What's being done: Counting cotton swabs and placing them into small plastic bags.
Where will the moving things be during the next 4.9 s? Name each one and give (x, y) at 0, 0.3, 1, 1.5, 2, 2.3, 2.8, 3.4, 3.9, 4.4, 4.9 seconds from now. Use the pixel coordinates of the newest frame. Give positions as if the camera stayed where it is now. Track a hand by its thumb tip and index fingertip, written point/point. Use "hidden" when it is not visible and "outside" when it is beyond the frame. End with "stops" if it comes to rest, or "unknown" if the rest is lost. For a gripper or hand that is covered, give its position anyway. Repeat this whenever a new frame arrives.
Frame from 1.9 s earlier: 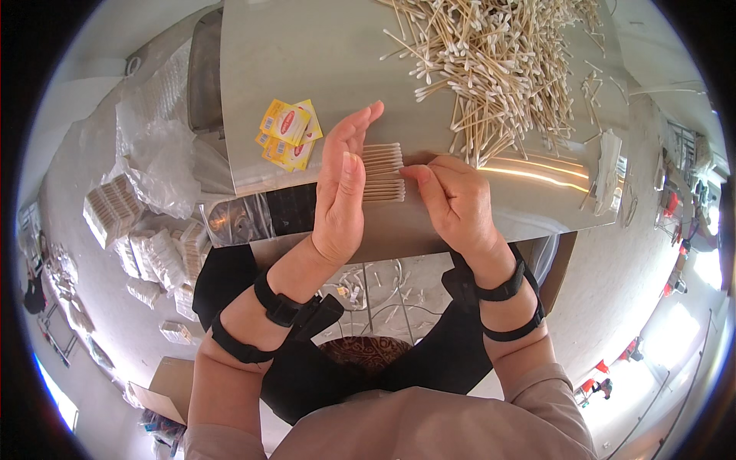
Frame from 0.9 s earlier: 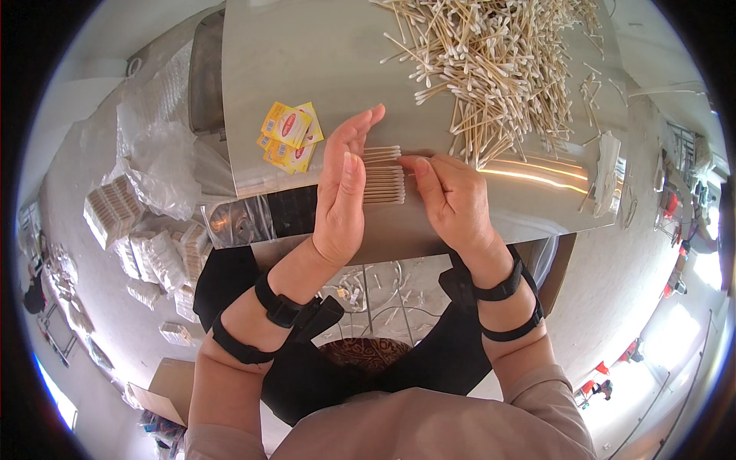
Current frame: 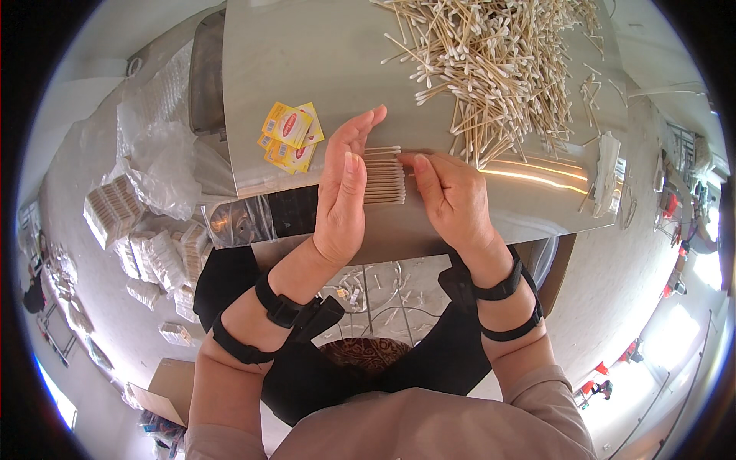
row of cotton swabs: (382, 176) (381, 178) (384, 179) (376, 186) (371, 180) (368, 177) (365, 173) (362, 178) stops
left hand: (351, 153)/(371, 111) (353, 156)/(370, 112) (366, 163)/(375, 115) (369, 161)/(373, 116) (398, 189)/(374, 135) (381, 196)/(360, 147) (351, 188)/(344, 148) (351, 189)/(344, 148) unknown
right hand: (413, 159)/(406, 162) (411, 161)/(405, 159) (419, 165)/(425, 138) (376, 200)/(387, 144) (384, 183)/(384, 138) (372, 194)/(371, 151) (402, 185)/(392, 181) (399, 192)/(389, 196) (402, 193)/(387, 191) (402, 193)/(387, 184) (400, 191)/(385, 176)

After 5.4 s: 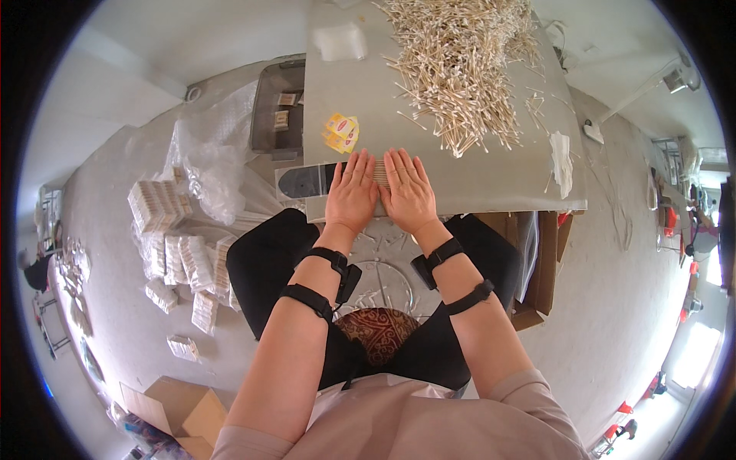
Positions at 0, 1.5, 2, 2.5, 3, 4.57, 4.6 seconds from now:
row of cotton swabs: (378, 171) (350, 175) (335, 175) (322, 180) (322, 181) (330, 179) (330, 179)
yellow label card: (340, 125) (340, 125) (340, 125) (340, 125) (340, 125) (356, 123) (358, 123)
left hand: (373, 183)/(370, 156) (323, 180)/(318, 183) (326, 182)/(321, 184) (297, 163)/(307, 155) (284, 166)/(303, 147) (302, 161)/(321, 144) (302, 161)/(322, 145)
right hand: (387, 184)/(388, 156) (362, 187)/(364, 155) (345, 191)/(346, 159) (339, 199)/(344, 164) (334, 205)/(351, 167) (360, 128)/(374, 119) (360, 128)/(375, 120)

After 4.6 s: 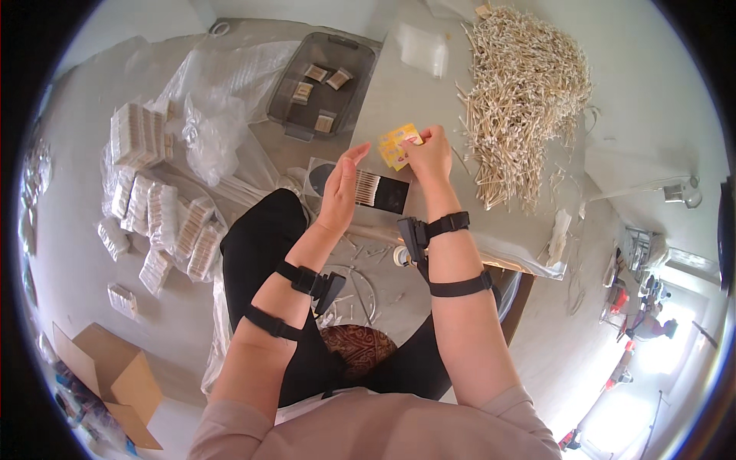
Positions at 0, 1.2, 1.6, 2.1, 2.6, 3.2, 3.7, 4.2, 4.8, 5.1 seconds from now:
yellow label card: (407, 138) (373, 185) (362, 185) (360, 184) (353, 184) (357, 183) stops
single cotton swab: hidden hidden hidden hidden hidden hidden hidden (411, 72) (406, 85) (433, 212)
left hand: (346, 159)/(364, 146) (342, 155)/(365, 145) (337, 154)/(363, 143) (321, 151)/(344, 136) (325, 154)/(349, 139) (393, 187)/(399, 171) (438, 211)/(444, 195) (403, 101)/(407, 91) (399, 85)/(396, 80) (408, 213)/(408, 209)
right hand: (402, 142)/(419, 139) (379, 184)/(384, 178) (366, 184)/(375, 176) (355, 207)/(379, 171) (343, 207)/(370, 172) (424, 204)/(438, 182) (469, 195)/(471, 179) (451, 188)/(455, 178) (461, 181)/(463, 176) (464, 173)/(464, 167)

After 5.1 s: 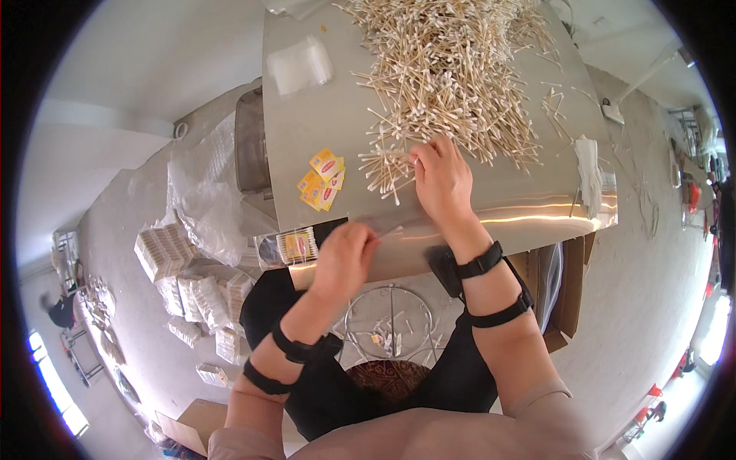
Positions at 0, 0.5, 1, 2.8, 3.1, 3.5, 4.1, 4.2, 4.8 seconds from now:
single cotton swab: (389, 232) (398, 210) (389, 207) (372, 214) stops
left hand: (371, 241)/(367, 238) (389, 217)/(383, 213) (383, 222)/(376, 217) (385, 208)/(377, 200) (382, 198)/(375, 194) (381, 199)/(373, 195) (365, 222)/(359, 220) (366, 223)/(361, 216) (376, 192)/(371, 188)
right hand: (418, 162)/(414, 157) (420, 188)/(419, 182) (417, 190)/(413, 179) (411, 201)/(418, 194) (423, 185)/(429, 174) (427, 181)/(432, 177) (435, 182)/(436, 178) (422, 197)/(424, 193) (421, 179)/(418, 174)

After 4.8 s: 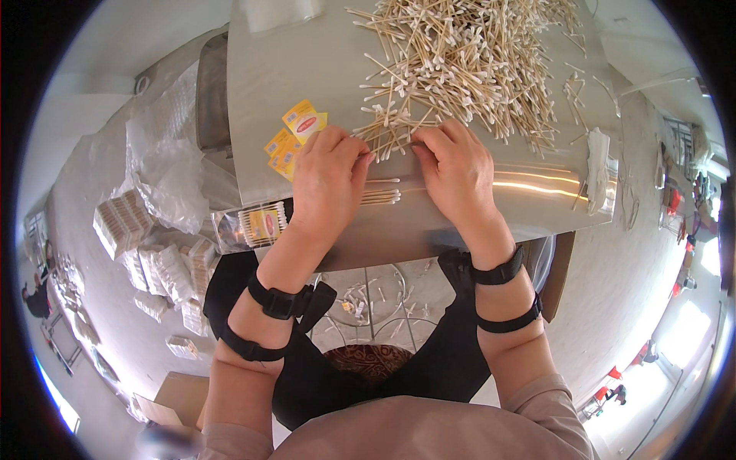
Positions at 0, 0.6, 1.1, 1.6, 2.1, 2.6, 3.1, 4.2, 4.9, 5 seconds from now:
left hand: (367, 158)/(360, 152) (347, 181)/(343, 174) (386, 175)/(377, 166) (350, 185)/(345, 180) (352, 156)/(345, 148) (342, 150)/(335, 146) (338, 152)/(332, 147) (337, 158)/(331, 156) (331, 161)/(324, 159) (329, 165)/(323, 160)
right hand: (423, 147)/(421, 141) (432, 142)/(435, 141) (431, 136)/(434, 136) (460, 123)/(464, 119) (385, 173)/(383, 168) (404, 152)/(408, 149) (399, 171)/(399, 170) (393, 152)/(399, 150) (389, 148)/(393, 141) (389, 138)/(396, 133)

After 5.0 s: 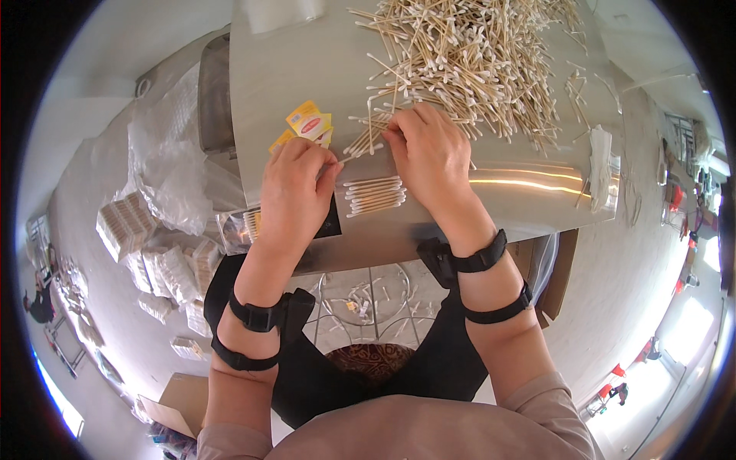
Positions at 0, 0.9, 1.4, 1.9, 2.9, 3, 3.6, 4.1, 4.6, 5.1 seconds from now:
left hand: (333, 165)/(327, 161) (364, 182)/(362, 180) (359, 155)/(352, 141) (355, 157)/(352, 145) (349, 162)/(346, 162) (348, 161)/(345, 160) (349, 163)/(347, 158) (348, 162)/(355, 154) (355, 177)/(369, 164) (327, 186)/(337, 137)
right hand: (392, 138)/(399, 133) (421, 131)/(428, 125) (421, 124)/(428, 122) (395, 155)/(409, 149) (413, 143)/(415, 139) (405, 148)/(405, 145) (403, 156)/(404, 154) (403, 159)/(404, 159) (412, 171)/(401, 161) (411, 184)/(393, 146)

